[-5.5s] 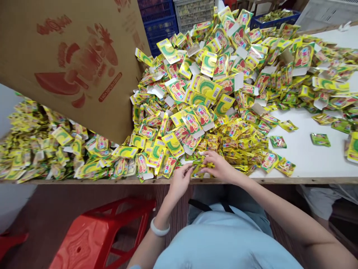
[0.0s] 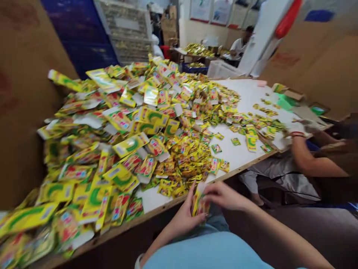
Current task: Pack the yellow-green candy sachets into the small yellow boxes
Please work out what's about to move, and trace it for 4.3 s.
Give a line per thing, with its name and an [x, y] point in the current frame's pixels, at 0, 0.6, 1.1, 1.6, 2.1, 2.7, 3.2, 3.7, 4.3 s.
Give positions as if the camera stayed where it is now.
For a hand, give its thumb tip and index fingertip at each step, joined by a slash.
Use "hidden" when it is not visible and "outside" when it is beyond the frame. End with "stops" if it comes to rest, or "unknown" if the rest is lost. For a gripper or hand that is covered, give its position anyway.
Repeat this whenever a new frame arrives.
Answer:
small yellow candy box: [197, 200] [254, 146] stops
small yellow candy box: [158, 147] [158, 147] [158, 147] [158, 147] [158, 151] [175, 169] [185, 183] [198, 185] [240, 139]
green candy sachet: [216, 149] [216, 149] [217, 154] [172, 195] [194, 182] [207, 158] [189, 180] hidden hidden
left hand: [207, 217]/[200, 184] [157, 191]/[156, 186] [162, 191]/[160, 189] [172, 197]/[175, 187] [157, 164]/[168, 153] [186, 174]/[182, 158] [196, 196]/[190, 165] [198, 214]/[191, 179] [155, 189]/[150, 178]
right hand: [204, 195]/[206, 203] [221, 148]/[226, 148] [216, 154]/[222, 154] [175, 192]/[174, 187] [193, 185]/[194, 182] [204, 162]/[205, 160] [193, 184]/[186, 187] [213, 183]/[211, 186] [242, 134]/[242, 136]

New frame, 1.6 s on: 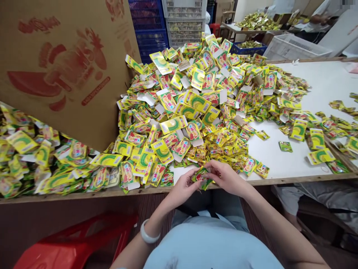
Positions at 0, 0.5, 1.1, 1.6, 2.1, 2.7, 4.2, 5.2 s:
small yellow candy box: [194, 133] [194, 133] [211, 154] [219, 171] [231, 178] [295, 141] [302, 150] [302, 150]
small yellow candy box: [173, 125] [173, 125] [173, 125] [173, 125] [173, 125] [173, 125] [173, 125] [198, 128]
green candy sachet: [202, 176] [226, 173] [253, 152] [224, 169] hidden hidden hidden hidden
bunch of yellow candy sachets: hidden hidden hidden hidden hidden hidden [202, 176] [231, 159]
left hand: [202, 178]/[205, 170] [192, 144]/[204, 137] [221, 163]/[219, 146] [227, 187]/[225, 154] [225, 203]/[222, 168] [184, 166]/[182, 155] [197, 171]/[200, 174] [195, 140]/[191, 124]
right hand: [205, 175]/[204, 170] [224, 175]/[224, 173] [248, 157]/[248, 154] [226, 174]/[219, 174] [248, 181]/[244, 183] [301, 136]/[298, 139] [203, 168]/[205, 171] [227, 155]/[229, 156]

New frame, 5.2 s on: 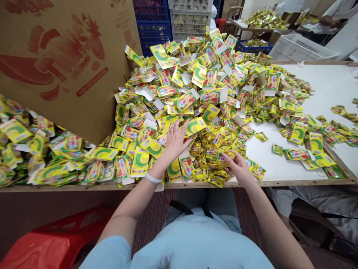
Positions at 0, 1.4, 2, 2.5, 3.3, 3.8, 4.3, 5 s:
small yellow candy box: [195, 126] [204, 178] [205, 191] [209, 191] [279, 153] [306, 162] stops
bunch of yellow candy sachets: [227, 159] [215, 163] [213, 173] [215, 177] hidden hidden hidden hidden
left hand: [191, 139]/[188, 122] [220, 184]/[216, 177] [223, 201]/[213, 196] [224, 203]/[214, 200] [214, 184]/[220, 169] [198, 173]/[202, 167] [198, 173]/[202, 167] [205, 174]/[208, 165]
right hand: [223, 155]/[224, 156] [214, 166]/[213, 165] [215, 175]/[216, 176] [219, 180]/[216, 180] [289, 151]/[288, 154] [242, 132]/[250, 132] [238, 133]/[245, 129] unknown

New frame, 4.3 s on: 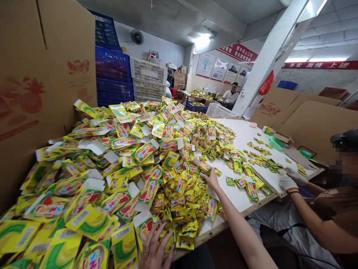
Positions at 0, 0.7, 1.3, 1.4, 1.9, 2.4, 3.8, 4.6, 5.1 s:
small yellow candy box: [145, 229] [145, 229] [145, 229] [145, 229] [145, 229] [145, 229] [145, 229] [147, 231] [174, 202]
green candy sachet: hidden hidden [214, 212] [213, 213] [199, 223] [192, 217] [204, 225] [162, 250] [187, 213]
left hand: [167, 244]/[172, 232] [176, 241]/[178, 226] [189, 219]/[189, 219] [189, 215]/[188, 219] [188, 212]/[188, 217] [184, 213]/[187, 217] [148, 234]/[143, 228] [143, 231]/[145, 232] [182, 197]/[186, 192]

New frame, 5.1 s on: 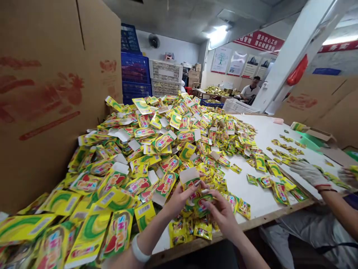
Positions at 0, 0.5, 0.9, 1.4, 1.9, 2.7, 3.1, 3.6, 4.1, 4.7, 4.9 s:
small yellow candy box: [192, 187] [195, 193] [196, 201] [205, 208] [257, 172] [276, 192] stops
green candy sachet: [205, 202] [200, 186] [200, 195] hidden hidden hidden hidden hidden hidden hidden hidden
yellow-green candy sachets: hidden hidden hidden hidden hidden hidden [198, 206] [193, 175] [194, 183] [209, 188] [214, 184]
left hand: [200, 184]/[203, 181] [206, 206]/[205, 199] [210, 216]/[207, 209] [214, 232]/[217, 207] [174, 194]/[177, 184] [178, 180]/[177, 181] [179, 175]/[179, 174] [190, 182]/[187, 173] [191, 182]/[191, 182] [174, 169]/[165, 164] [174, 172]/[169, 171]
right hand: [206, 201]/[205, 199] [201, 185]/[200, 186] [201, 195]/[196, 196] [208, 217]/[203, 218] [253, 176]/[254, 174] [194, 206]/[195, 194] [195, 204]/[193, 204] [199, 178]/[201, 180] [191, 189]/[196, 177] [207, 189]/[209, 189] [213, 187]/[215, 190]

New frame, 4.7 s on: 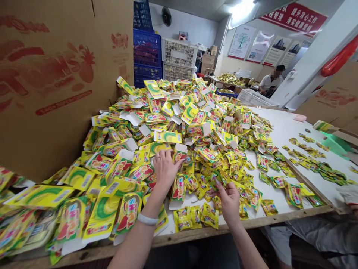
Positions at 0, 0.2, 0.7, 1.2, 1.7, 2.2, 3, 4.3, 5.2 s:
small yellow candy box: [180, 159] [180, 157] [204, 185] [207, 192] [210, 198] [210, 199] hidden [310, 198] [310, 198]
yellow-green candy sachets: [219, 182] [223, 178] [212, 174] [214, 188] hidden hidden hidden hidden hidden
yellow-green candy sachets: hidden hidden hidden hidden hidden hidden hidden [202, 207] [239, 212]
left hand: [182, 157]/[173, 152] [183, 161]/[177, 159] [217, 199]/[211, 191] [218, 209]/[214, 200] [222, 222]/[216, 214] [219, 217]/[215, 208] [168, 201]/[172, 194] [197, 208]/[188, 208] [206, 188]/[217, 192]
right hand: [216, 182]/[218, 182] [223, 181]/[225, 184] [216, 177]/[213, 174] [218, 190]/[207, 187] [219, 198]/[213, 204] [220, 188]/[219, 191] unknown

